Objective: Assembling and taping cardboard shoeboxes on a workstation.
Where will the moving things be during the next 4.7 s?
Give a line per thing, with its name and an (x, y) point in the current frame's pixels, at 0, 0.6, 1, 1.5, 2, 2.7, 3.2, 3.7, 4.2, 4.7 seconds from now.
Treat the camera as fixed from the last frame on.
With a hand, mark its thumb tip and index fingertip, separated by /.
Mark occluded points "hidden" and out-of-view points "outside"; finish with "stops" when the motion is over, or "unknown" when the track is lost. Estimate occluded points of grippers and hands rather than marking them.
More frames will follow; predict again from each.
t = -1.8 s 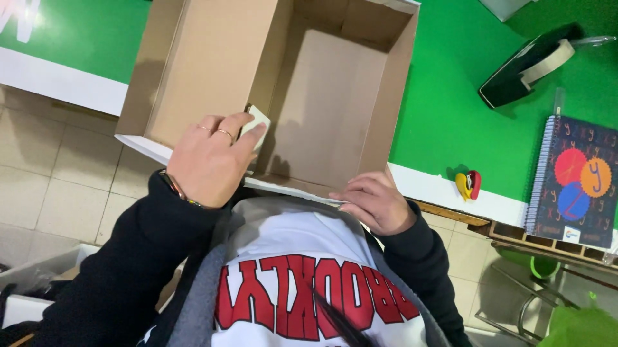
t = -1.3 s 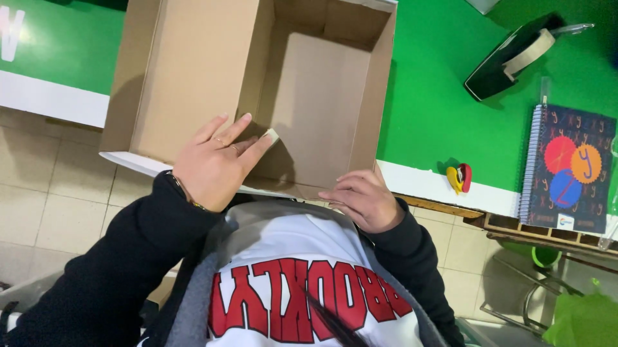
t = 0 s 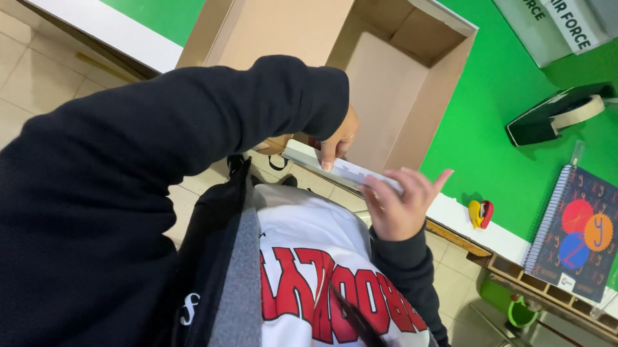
red and yellow mini stapler: (480, 214) (480, 214) (480, 214) (480, 214) (480, 214) (480, 214) (480, 214) (480, 214) (480, 214) (480, 201)
left hand: (323, 170)/(326, 162) (318, 167)/(321, 138) (294, 190)/(317, 170) (329, 169)/(336, 159) (349, 182)/(367, 169) (357, 186)/(386, 169) (350, 188)/(394, 170) (354, 189)/(390, 172) (382, 189)/(394, 183) (385, 185)/(391, 180)
right hand: (365, 185)/(370, 177) (361, 178)/(362, 170) (362, 177)/(363, 169) (374, 184)/(378, 171) (394, 195)/(399, 187) (374, 206)/(420, 175) (370, 201)/(422, 177) (364, 200)/(425, 176) (382, 206)/(423, 173) (465, 201)/(491, 200)

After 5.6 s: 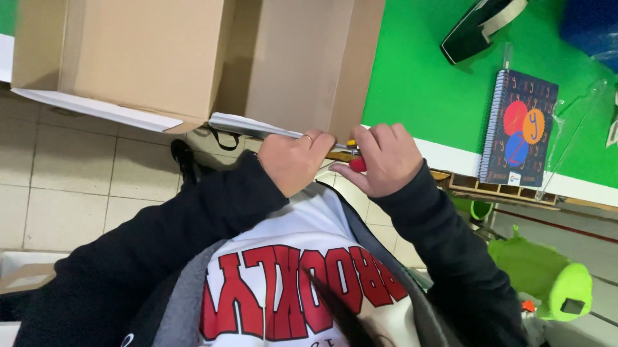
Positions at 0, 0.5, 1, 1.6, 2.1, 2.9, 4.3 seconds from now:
open cardboard shoebox: (212, 48) (210, 49) (217, 51) (226, 55) (229, 56) (238, 51) (250, 63)
red and yellow mini stapler: (355, 154) (342, 156) (341, 154) (321, 158) (295, 153) (307, 148) (258, 149)
left hand: (321, 153)/(326, 141) (324, 156)/(327, 142) (320, 156)/(325, 145) (269, 155)/(281, 136) (276, 157)/(282, 140) (225, 159)/(228, 141) (241, 164)/(243, 141)
right hand: (336, 166)/(354, 130) (323, 168)/(347, 138) (335, 152)/(352, 147) (304, 166)/(329, 148) (284, 162)/(299, 141) (288, 152)/(314, 140) (247, 166)/(257, 135)

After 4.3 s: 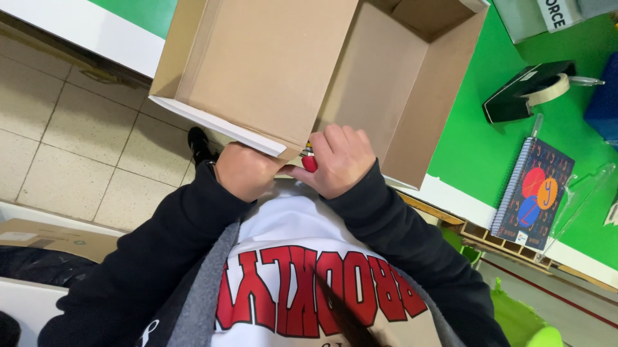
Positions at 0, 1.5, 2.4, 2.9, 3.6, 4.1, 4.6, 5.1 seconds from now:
open cardboard shoebox: (323, 77) (322, 65) (327, 64) (325, 68) (314, 69) (314, 68) (312, 60) (313, 56)
red and yellow mini stapler: (309, 157) (349, 147) (331, 149) (360, 156) (384, 165) (381, 168) (379, 169) (463, 139)
left hand: (288, 167)/(296, 147) (315, 146)/(319, 139) (318, 152)/(323, 142) (316, 148)/(323, 142) (317, 145)/(325, 138) (318, 146)/(325, 139) (317, 146)/(325, 140) (322, 152)/(329, 134)
right hand: (293, 171)/(314, 145) (331, 173)/(343, 133) (323, 159)/(342, 144) (346, 177)/(366, 149) (373, 179)/(394, 160) (373, 177)/(392, 165) (367, 181)/(387, 164) (441, 140)/(469, 130)

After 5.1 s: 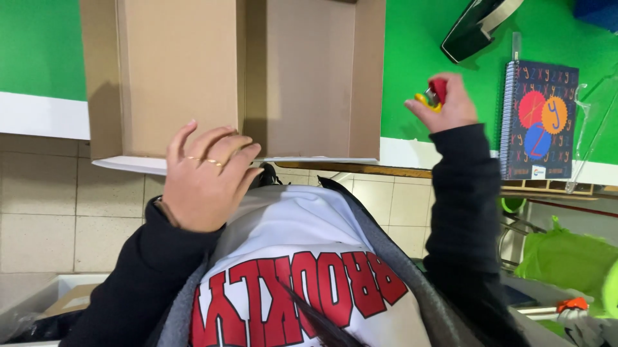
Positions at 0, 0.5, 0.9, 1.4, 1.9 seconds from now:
open cardboard shoebox: (237, 72) (242, 72) (242, 72) (230, 53) (238, 61)
red and yellow mini stapler: (432, 94) (417, 118) (418, 120) (422, 126) (422, 126)
left hand: (255, 168)/(253, 150) (204, 235)/(206, 227) (205, 199)/(218, 192) (256, 176)/(268, 159) (250, 142)/(248, 146)
right hand: (406, 105)/(434, 83) (398, 119)/(430, 97) (376, 122)/(393, 83) (330, 174)/(340, 161) (316, 168)/(329, 163)

